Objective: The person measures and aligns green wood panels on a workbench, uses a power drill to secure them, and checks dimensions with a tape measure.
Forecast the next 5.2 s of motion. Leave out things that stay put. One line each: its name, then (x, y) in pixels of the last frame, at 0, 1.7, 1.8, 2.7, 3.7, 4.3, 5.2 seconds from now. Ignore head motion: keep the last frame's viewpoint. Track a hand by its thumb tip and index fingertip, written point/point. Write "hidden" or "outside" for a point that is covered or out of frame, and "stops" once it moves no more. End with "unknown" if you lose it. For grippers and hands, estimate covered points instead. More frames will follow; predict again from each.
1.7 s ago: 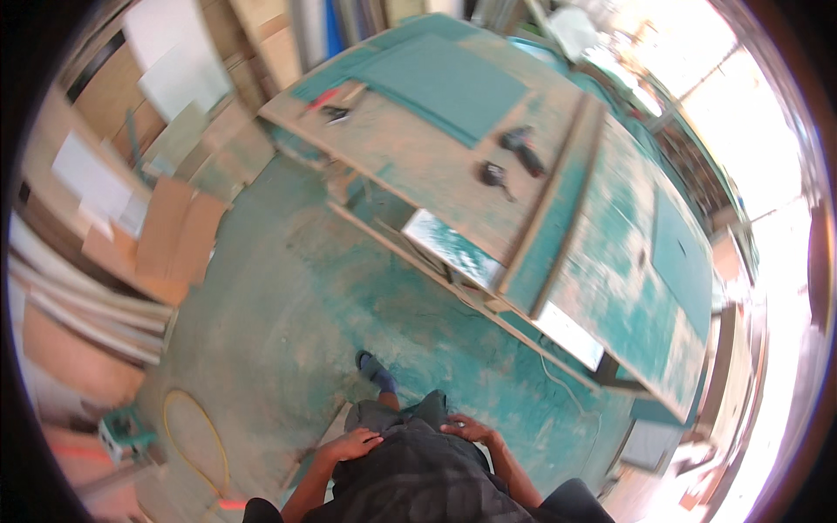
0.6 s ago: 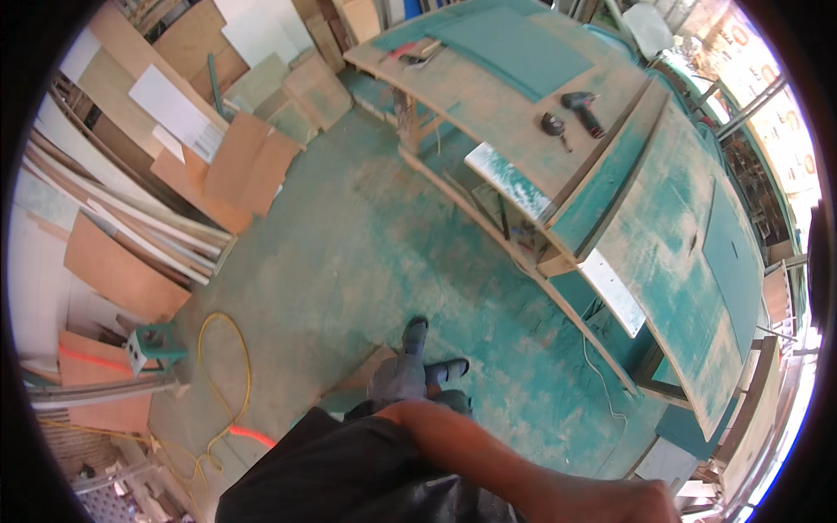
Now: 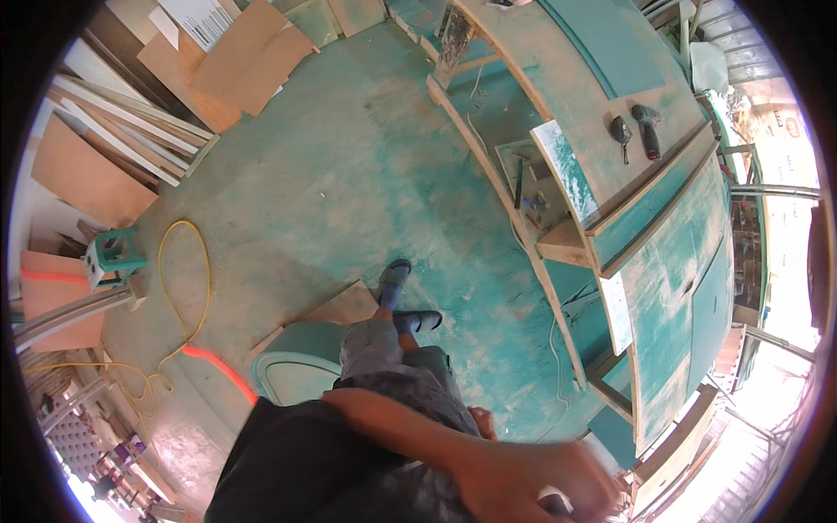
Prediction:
large green wood panel: (710, 311) (710, 311) (710, 311) (710, 311) (710, 311) (705, 325) (688, 356)
left hand: outside/(547, 519) (393, 333)/(373, 331) (389, 335)/(376, 334) (479, 327)/(465, 321) (673, 349)/(666, 349) (683, 295)/(682, 280) (661, 348)/(654, 335)
right hand: (465, 407)/(466, 403) (432, 432)/(430, 432) (424, 432)/(420, 432) (471, 429)/(466, 423) (629, 434)/(625, 434) (681, 389)/(680, 396) (658, 414)/(661, 417)

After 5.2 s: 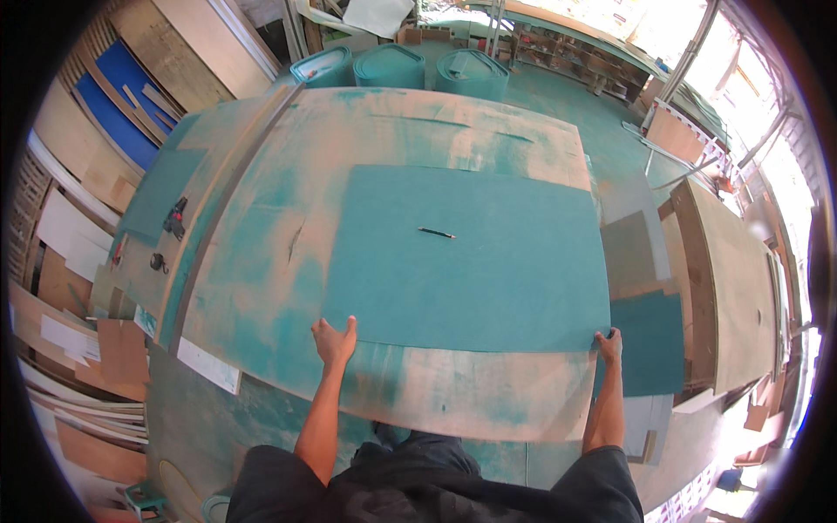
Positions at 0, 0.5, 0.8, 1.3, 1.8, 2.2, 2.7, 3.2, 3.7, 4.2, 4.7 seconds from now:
large green wood panel: (471, 255) (464, 369) (467, 395) (474, 413) (447, 396) (433, 394) (424, 396) (424, 393) (431, 389) stops
left hand: (352, 318)/(321, 321) (315, 404)/(295, 393) (303, 394)/(289, 384) (304, 392)/(292, 383) (306, 394)/(293, 385) (312, 397)/(297, 385) (319, 397)/(301, 385) (317, 395)/(300, 383) (314, 402)/(299, 386) stops
right hand: (597, 333)/(612, 327) (568, 455)/(587, 451) (541, 490)/(561, 489) (556, 499)/(560, 487) (540, 494)/(563, 484) (547, 490)/(559, 484) (554, 487)/(563, 480) (563, 492)/(557, 484) (555, 482)/(560, 475) stops

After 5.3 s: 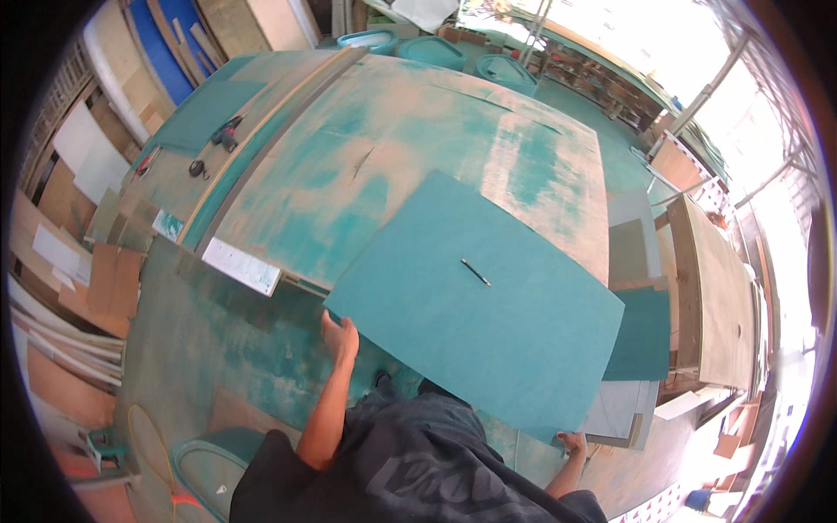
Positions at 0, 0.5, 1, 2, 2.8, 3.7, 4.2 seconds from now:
large green wood panel: (476, 301) (503, 291) (499, 293) (534, 247) (530, 246) (568, 232) (560, 236)
left hand: (348, 321)/(328, 310) (423, 299)/(405, 294) (416, 306)/(393, 291) (458, 338)/(455, 345) (459, 360)/(444, 369) (480, 297)/(464, 307) (474, 328)/(461, 332)
right hand: (558, 434)/(567, 433) (541, 436)/(548, 439) (521, 445)/(524, 450) (485, 357)/(470, 373) (605, 330)/(611, 339) (615, 320)/(616, 335) (607, 327)/(611, 341)

